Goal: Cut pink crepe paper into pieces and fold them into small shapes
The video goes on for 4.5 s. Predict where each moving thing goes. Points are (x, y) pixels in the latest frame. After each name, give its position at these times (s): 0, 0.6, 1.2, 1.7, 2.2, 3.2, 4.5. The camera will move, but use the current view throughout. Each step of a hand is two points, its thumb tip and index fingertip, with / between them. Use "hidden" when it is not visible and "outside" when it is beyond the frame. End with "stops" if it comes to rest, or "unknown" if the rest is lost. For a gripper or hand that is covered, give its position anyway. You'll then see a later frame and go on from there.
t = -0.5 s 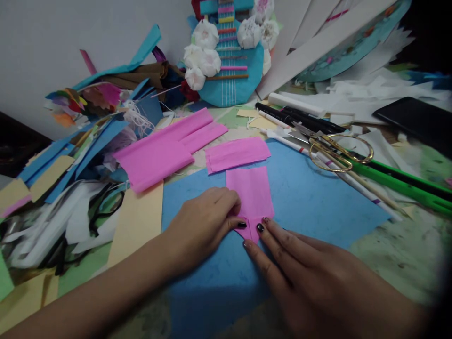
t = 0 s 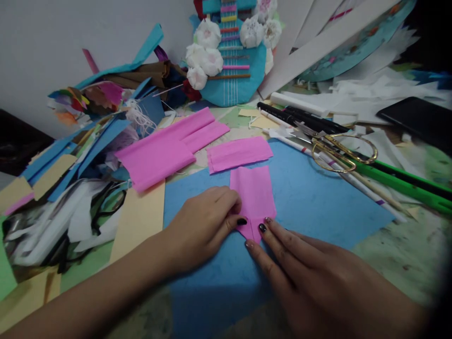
left hand: (241, 215)/(238, 217) (241, 224)/(238, 217) (242, 223)/(235, 215) (240, 243)/(252, 239) (243, 259)/(251, 243) (229, 276)/(253, 246) (239, 283)/(256, 239)
right hand: (274, 269)/(250, 244) (273, 271)/(246, 239) (276, 262)/(248, 243) (280, 262)/(252, 244) (269, 215)/(256, 220) (265, 218)/(262, 224) (266, 216)/(262, 221)

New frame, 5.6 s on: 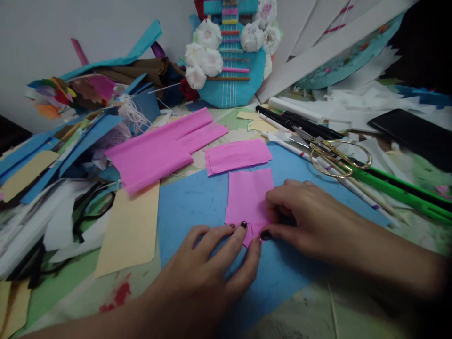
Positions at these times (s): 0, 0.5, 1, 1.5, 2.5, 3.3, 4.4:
small folded pink crepe paper piece: (249, 202) (247, 202) (244, 199) (243, 199) (244, 206) (246, 234) (243, 227)
left hand: (238, 288)/(260, 248) (237, 290)/(257, 253) (234, 282)/(249, 262) (239, 281)/(254, 257) (203, 204)/(222, 200) (227, 250)/(248, 243) (234, 248)/(239, 258)
right hand: (269, 225)/(276, 224) (270, 234)/(249, 246) (253, 268)/(263, 266) (255, 267)/(253, 258) (274, 197)/(253, 181) (268, 218)/(259, 225) (259, 240)/(254, 248)

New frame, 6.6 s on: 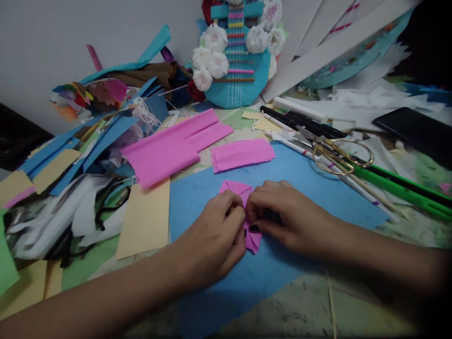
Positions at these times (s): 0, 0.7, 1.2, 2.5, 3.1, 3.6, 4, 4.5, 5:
small folded pink crepe paper piece: (245, 213) (245, 211) (239, 206) (235, 212) stops
left hand: (242, 229)/(244, 237) (241, 230)/(245, 233) (242, 254)/(254, 247) (244, 275)/(249, 252) (240, 270)/(251, 251) (242, 267)/(252, 247) (243, 265)/(251, 248) (248, 281)/(257, 247) (247, 302)/(257, 248)
right hand: (255, 219)/(256, 224) (254, 223)/(245, 231) (259, 222)/(247, 232) (258, 220)/(251, 219) (258, 217)/(253, 220) (256, 219)/(252, 218) (257, 219)/(252, 219) (258, 218)/(252, 218) (258, 214)/(265, 212)

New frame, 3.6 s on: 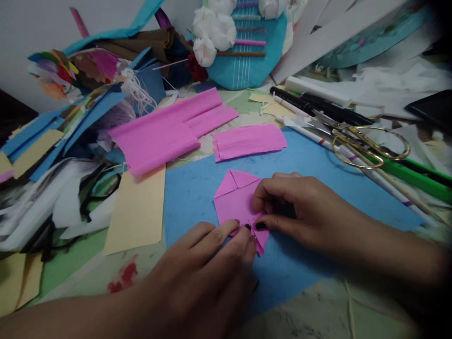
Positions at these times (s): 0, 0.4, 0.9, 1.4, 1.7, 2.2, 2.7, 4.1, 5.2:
left hand: (247, 273)/(258, 250) (248, 271)/(257, 249) (254, 291)/(265, 250) (251, 312)/(264, 250) (258, 333)/(264, 247) outside/(265, 246) outside/(268, 243) outside/(256, 259) (224, 218)/(234, 198)
right hand: (263, 216)/(258, 215) (264, 216)/(259, 216) (265, 215)/(258, 215) (265, 210)/(274, 209) (272, 209)/(277, 207) (274, 208)/(288, 205) (271, 214)/(279, 205) (284, 237)/(259, 254) (260, 203)/(246, 180)

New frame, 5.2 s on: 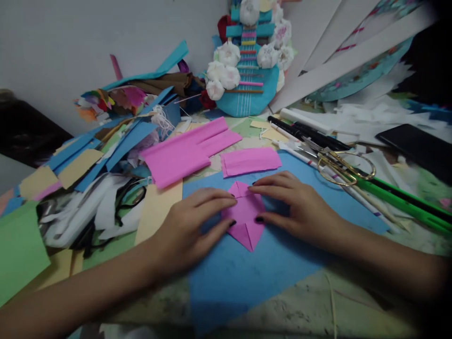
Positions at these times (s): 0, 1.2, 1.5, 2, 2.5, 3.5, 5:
left hand: (232, 222)/(240, 206) (225, 203)/(234, 193) (226, 207)/(234, 200) (226, 208)/(234, 202) (226, 206)/(232, 204) (223, 205)/(229, 206) (231, 231)/(241, 195)
right hand: (259, 211)/(249, 193) (259, 211)/(245, 203) (259, 212)/(244, 203) (259, 211)/(245, 202) (259, 212)/(239, 195) stops

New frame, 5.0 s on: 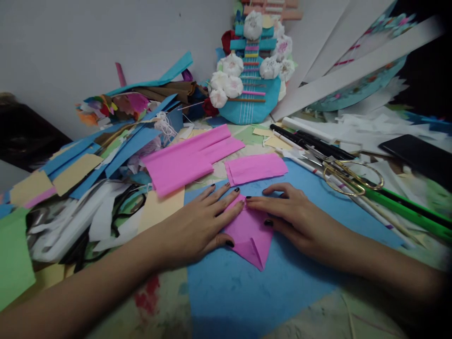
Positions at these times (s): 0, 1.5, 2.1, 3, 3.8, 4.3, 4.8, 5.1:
small folded pink crepe paper piece: (249, 231) (249, 229) (249, 212) (249, 203) (249, 200) stops
left hand: (236, 244)/(246, 204) (236, 246)/(245, 207) (238, 246)/(235, 202) (231, 220)/(238, 219) (232, 213)/(234, 219) (233, 211)/(232, 218) (234, 210)/(232, 217) (233, 209)/(229, 213)
right hand: (272, 218)/(246, 206) (263, 221)/(248, 193) (273, 244)/(260, 215) (276, 214)/(262, 214) (272, 205)/(271, 212) stops

